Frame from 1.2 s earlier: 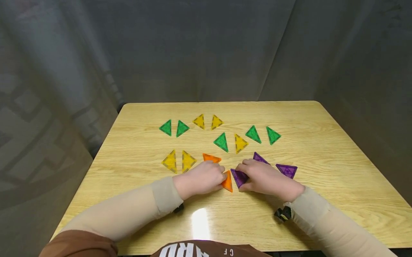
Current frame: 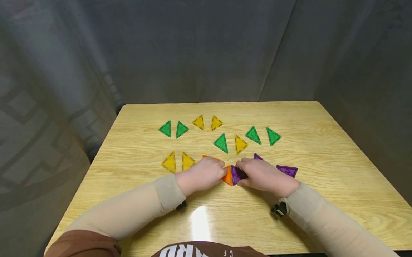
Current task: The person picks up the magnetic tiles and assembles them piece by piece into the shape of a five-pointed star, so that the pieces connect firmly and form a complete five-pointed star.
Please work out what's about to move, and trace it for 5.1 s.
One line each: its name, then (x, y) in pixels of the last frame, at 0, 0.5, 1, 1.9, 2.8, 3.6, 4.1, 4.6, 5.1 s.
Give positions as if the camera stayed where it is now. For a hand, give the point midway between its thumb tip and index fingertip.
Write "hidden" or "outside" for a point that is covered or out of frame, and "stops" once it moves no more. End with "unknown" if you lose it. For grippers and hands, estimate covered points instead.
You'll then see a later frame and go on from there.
orange triangular tile: (227, 176) (225, 173) (225, 173) (225, 173) (225, 173) (226, 175) (225, 170) (225, 167) (226, 167)
orange triangular tile: (207, 157) (212, 163) (212, 163) (208, 185) (221, 188) (222, 186) (221, 181) (221, 176) (221, 176)
purple triangular tile: (258, 158) (257, 161) (258, 163) hidden (260, 185) (242, 187) (241, 182) (244, 178) (245, 177)
purple triangular tile: (289, 171) (289, 171) (289, 171) (289, 171) (289, 171) (289, 171) (289, 171) (283, 172) (284, 188)
left hand: (224, 178) (216, 164) (215, 168) (207, 188) (215, 194) (216, 193) (216, 186) (218, 180) (216, 179)
right hand: (242, 181) (252, 162) (256, 166) (250, 164) (268, 185) (250, 192) (248, 187) (284, 168) (285, 191)

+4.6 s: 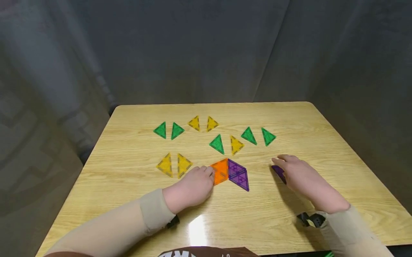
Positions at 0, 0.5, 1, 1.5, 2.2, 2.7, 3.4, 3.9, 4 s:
orange triangular tile: (222, 168) (222, 168) (222, 167) (222, 167) (222, 166) (232, 171) (247, 163) (247, 161) hidden
orange triangular tile: (218, 178) (218, 178) (218, 177) (218, 177) (218, 177) (228, 181) (250, 175) (254, 172) hidden
purple triangular tile: (235, 168) (234, 168) (234, 168) (234, 168) (234, 167) (245, 171) (258, 162) (258, 161) hidden
purple triangular tile: (241, 179) (242, 178) (242, 178) (242, 178) (237, 178) (251, 183) (268, 170) (269, 167) hidden
purple triangular tile: (280, 173) (281, 188) (246, 204) (233, 193) (235, 190) (247, 194) (270, 179) (274, 174) hidden
left hand: (215, 182) (213, 181) (216, 182) (215, 184) (215, 183) (226, 186) (247, 187) (252, 188) unknown
right hand: (280, 168) (281, 191) (251, 209) (235, 198) (241, 189) (263, 169) (262, 149) (261, 148) unknown

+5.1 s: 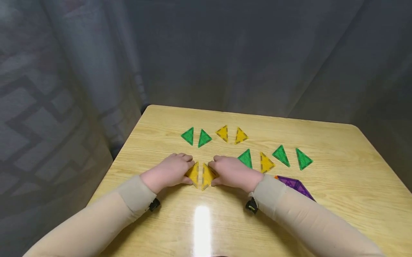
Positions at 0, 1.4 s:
left hand: (195, 174) (192, 140)
right hand: (213, 179) (212, 143)

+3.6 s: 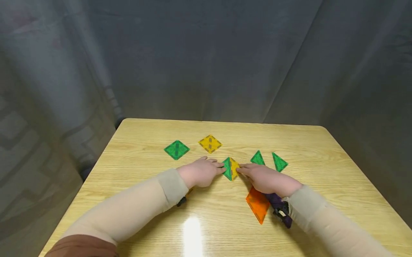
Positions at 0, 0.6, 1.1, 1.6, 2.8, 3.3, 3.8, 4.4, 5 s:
orange triangular tile: (259, 211) (259, 211) (259, 211) (259, 211) (259, 211) (260, 209) (259, 209) (253, 211) (237, 217)
purple triangular tile: (276, 201) (276, 201) (276, 201) (276, 201) (276, 201) (280, 196) (279, 195) (274, 197) (259, 199)
purple triangular tile: (286, 220) (286, 220) (286, 220) (286, 220) (286, 220) (288, 213) (287, 213) (281, 213) (265, 217)
green triangular tile: (279, 163) (280, 163) (278, 163) (270, 160) stops
left hand: (220, 174) (241, 165) (258, 166) (255, 166) (254, 180) (270, 189) (273, 197) (267, 199) (253, 201)
right hand: (247, 175) (288, 162) (288, 167) (279, 164) (301, 193) (303, 197) (301, 197) (295, 197) (280, 199)

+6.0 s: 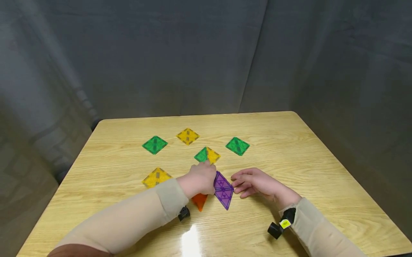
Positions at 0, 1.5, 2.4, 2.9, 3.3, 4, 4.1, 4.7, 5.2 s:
right hand: (237, 180) (228, 175) (233, 179) (231, 181) (230, 181) (229, 183) stops

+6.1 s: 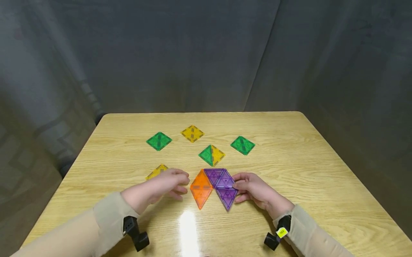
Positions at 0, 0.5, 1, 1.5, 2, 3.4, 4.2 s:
left hand: (190, 180) (187, 177) (193, 174) (195, 173) (196, 179) (198, 182) (195, 180)

